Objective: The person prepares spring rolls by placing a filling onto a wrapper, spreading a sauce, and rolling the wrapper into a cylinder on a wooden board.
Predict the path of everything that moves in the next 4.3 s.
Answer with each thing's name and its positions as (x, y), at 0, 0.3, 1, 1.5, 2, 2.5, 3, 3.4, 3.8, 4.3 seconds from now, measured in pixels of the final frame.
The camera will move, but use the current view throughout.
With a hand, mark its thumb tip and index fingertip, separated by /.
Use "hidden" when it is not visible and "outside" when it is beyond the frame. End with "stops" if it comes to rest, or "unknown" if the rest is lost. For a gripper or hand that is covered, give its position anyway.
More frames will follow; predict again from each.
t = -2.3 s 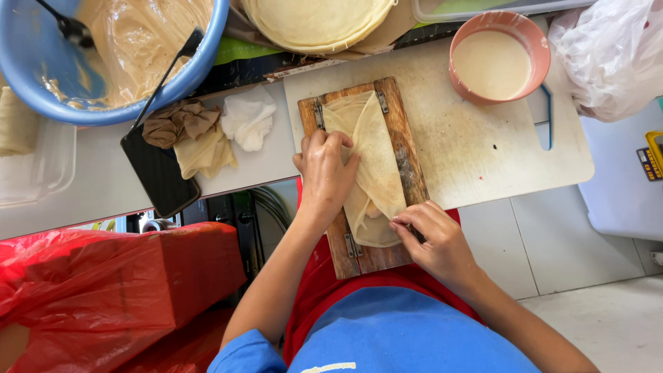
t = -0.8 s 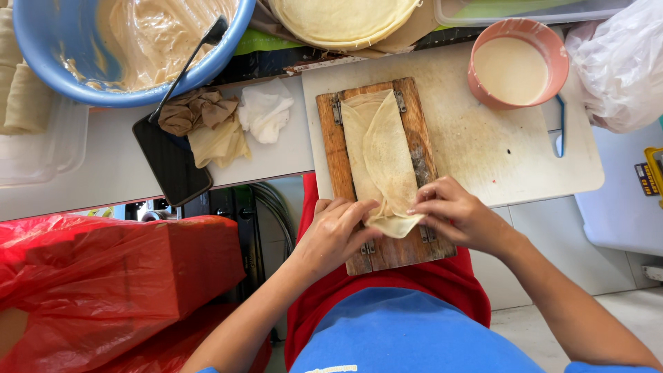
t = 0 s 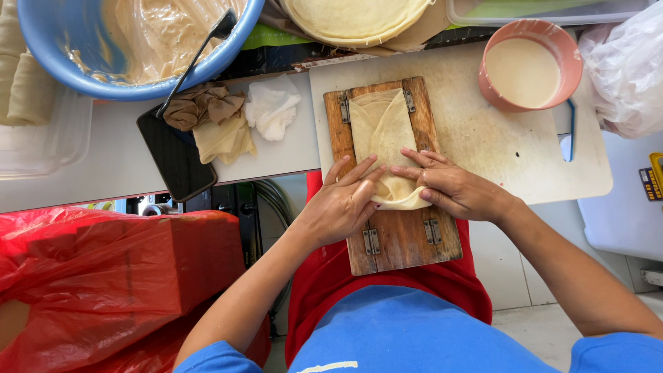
pale spring roll wrapper with filling: (387, 157) (387, 157) (388, 153) (387, 148) (385, 150) (385, 152) (382, 149) (381, 148) (381, 146) (384, 141)
left hand: (381, 203)/(370, 197) (379, 204)/(370, 198) (380, 190)/(371, 183) (373, 167)/(360, 158) (380, 200)/(380, 166) (388, 191)/(381, 171) (378, 168)/(375, 163) (377, 165)/(372, 164) (378, 192)/(374, 157) (378, 173)/(371, 151)
right hand: (415, 195)/(420, 199) (415, 197)/(418, 200) (411, 177)/(416, 178) (399, 190)/(401, 162) (400, 193)/(395, 164) (405, 188)/(396, 173) (403, 175)/(397, 158) (385, 191)/(377, 158) (385, 191)/(376, 154) (398, 171)/(391, 139)

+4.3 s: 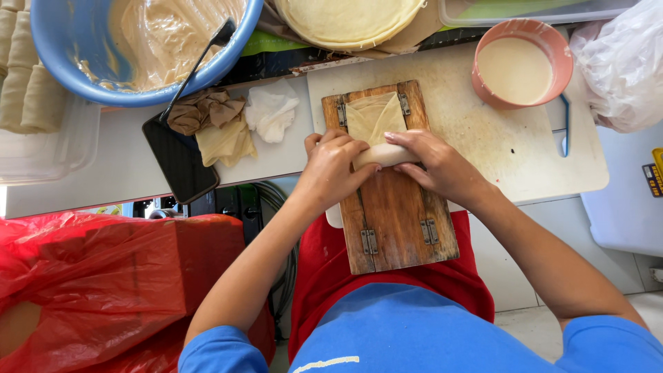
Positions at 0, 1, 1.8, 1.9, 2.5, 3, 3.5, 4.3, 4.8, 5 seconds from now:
pale spring roll wrapper with filling: (379, 140) (374, 125) (375, 118) (374, 119) (395, 190) stops
left hand: (374, 171)/(367, 150) (367, 154)/(365, 115) (364, 139)/(360, 109) (364, 141)/(360, 114) (377, 205)/(387, 186) (383, 207)/(393, 188) (385, 210)/(397, 196) stops
right hand: (394, 169)/(386, 138) (384, 151)/(376, 112) (390, 136)/(380, 106) (392, 133)/(379, 108) (492, 125)/(478, 99) (533, 79)/(495, 65) (431, 151)/(397, 151) (398, 164)/(375, 166) (471, 125)/(432, 120) (549, 105)/(508, 69)

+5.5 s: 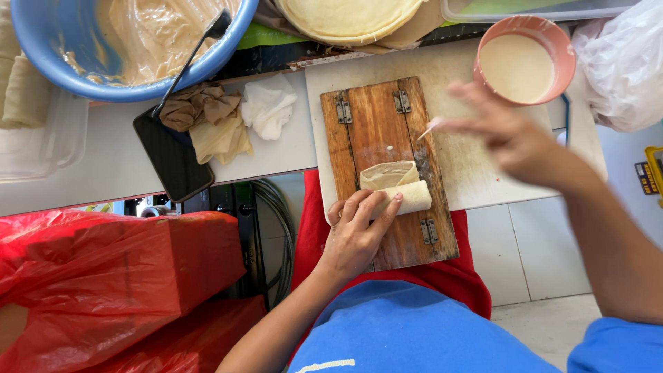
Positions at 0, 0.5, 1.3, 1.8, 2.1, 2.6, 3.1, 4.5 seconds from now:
pale spring roll wrapper with filling: (397, 194) (393, 195) (396, 196) (397, 195) (395, 191) (393, 178) (386, 162) (393, 155)
left hand: (379, 215)/(398, 197) (381, 214)/(394, 202) (386, 216)/(394, 200) (389, 215)/(393, 198) (388, 210)/(390, 184) (386, 184)/(380, 170) (384, 186)/(384, 147) (388, 162)/(391, 141)
right hand: (499, 148)/(437, 125) (433, 163)/(389, 166) (428, 153)/(366, 172) (452, 166)/(408, 166) (460, 166)/(411, 168) (474, 162)/(426, 162) (394, 183)/(389, 145) (418, 162)/(397, 133)

